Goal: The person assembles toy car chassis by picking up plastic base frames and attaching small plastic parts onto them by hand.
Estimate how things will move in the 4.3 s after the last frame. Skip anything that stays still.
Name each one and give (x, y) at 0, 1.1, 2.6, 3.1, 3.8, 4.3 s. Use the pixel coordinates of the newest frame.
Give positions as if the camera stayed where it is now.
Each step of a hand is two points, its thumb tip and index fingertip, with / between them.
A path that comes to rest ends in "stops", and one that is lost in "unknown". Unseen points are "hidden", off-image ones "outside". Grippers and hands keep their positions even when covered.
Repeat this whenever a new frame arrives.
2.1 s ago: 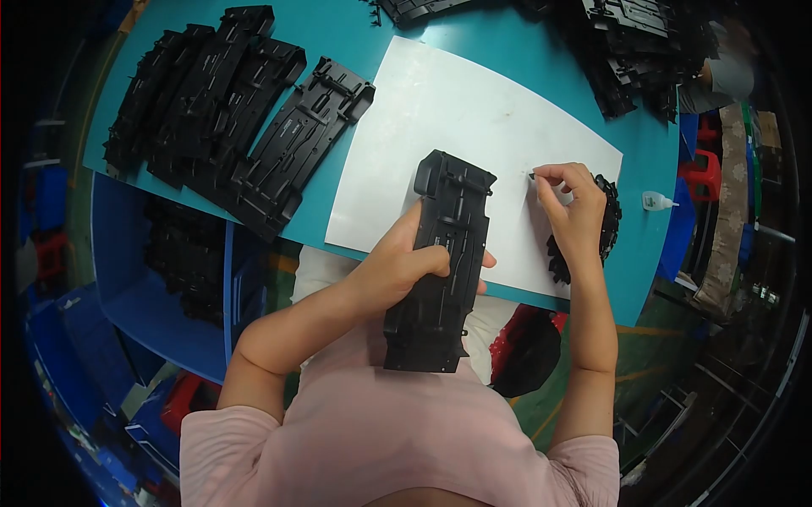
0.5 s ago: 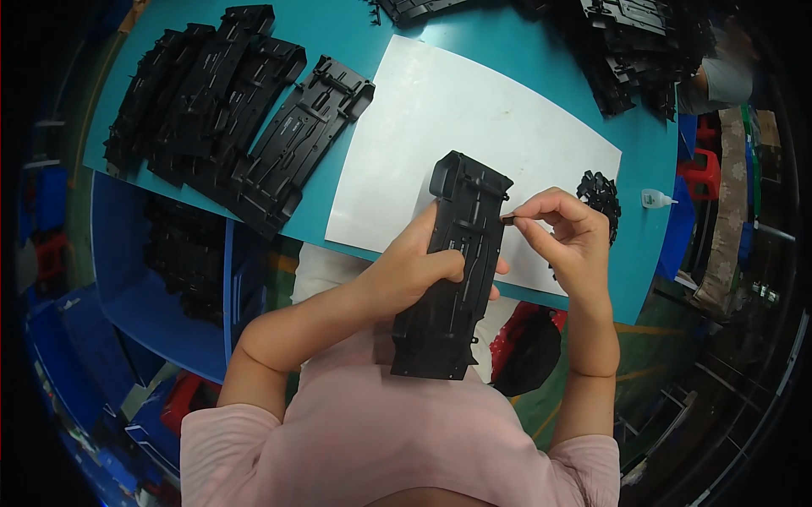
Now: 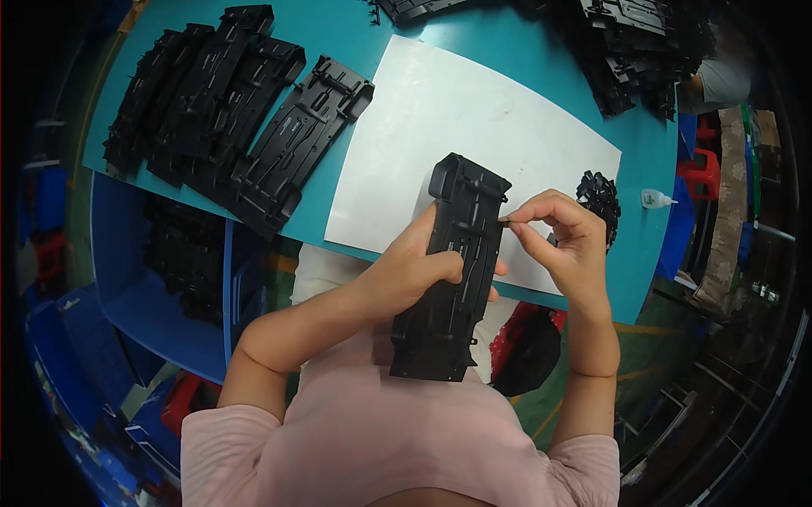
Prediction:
small black plastic part: hidden (582, 187) (535, 181) (528, 176) (544, 190) (532, 178)
left hand: (461, 267)/(484, 220) (451, 273)/(478, 227) (443, 263)/(471, 220) (446, 265)/(471, 218) (463, 268)/(485, 219) (454, 264)/(474, 217)
right hand: (518, 229)/(517, 219) (584, 194)/(587, 186) (542, 185)/(543, 177) (538, 182)/(538, 174) (555, 192)/(553, 186) (542, 184)/(544, 177)

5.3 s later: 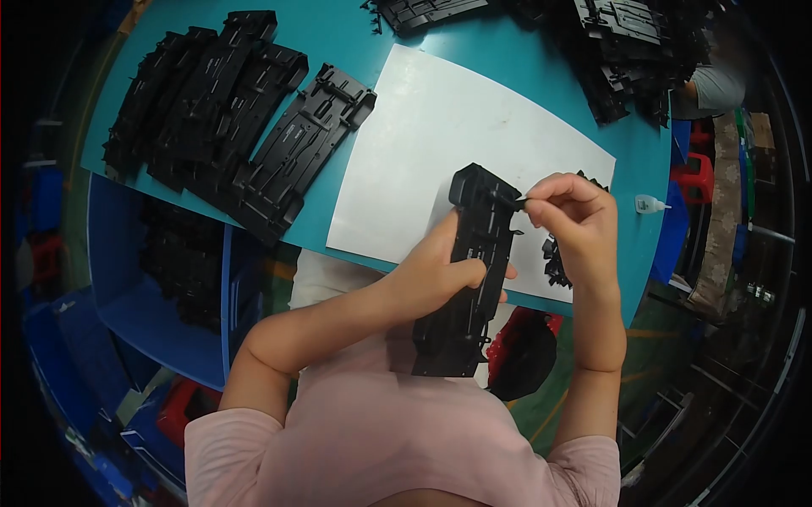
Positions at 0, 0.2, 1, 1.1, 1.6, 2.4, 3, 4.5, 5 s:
black plastic toy car chassis: (468, 270) (471, 273) (469, 277) (470, 277) (468, 274) (226, 106) (254, 116) stops
small black plastic part: (521, 203) (496, 210) (482, 217) (480, 218) (484, 216) hidden hidden hidden hidden
left hand: (480, 272)/(496, 225) (484, 279)/(505, 228) (487, 280)/(507, 228) (484, 279)/(504, 231) (484, 276)/(503, 228) (220, 123)/(263, 86) (276, 3)/(251, 8) unknown
right hand: (529, 209)/(529, 194) (507, 219)/(506, 208) (498, 227)/(494, 215) (496, 228)/(492, 216) (497, 227)/(496, 212) (537, 224)/(540, 203) (556, 221)/(554, 212) (597, 253)/(596, 247) (580, 204)/(586, 198)

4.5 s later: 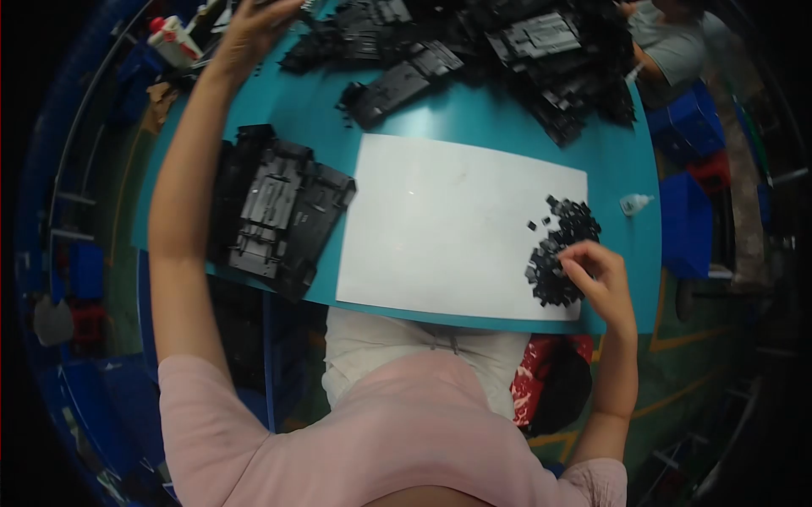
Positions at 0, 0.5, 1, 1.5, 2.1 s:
small black plastic part: hidden hidden (529, 223) (503, 223) (491, 220)
left hand: (284, 10)/outside (412, 257)/(415, 247) (430, 270)/(434, 263) stops
right hand: (566, 264)/(564, 258) (550, 225)/(553, 218) (540, 222)/(540, 213) (511, 226)/(511, 222) (501, 225)/(499, 218)

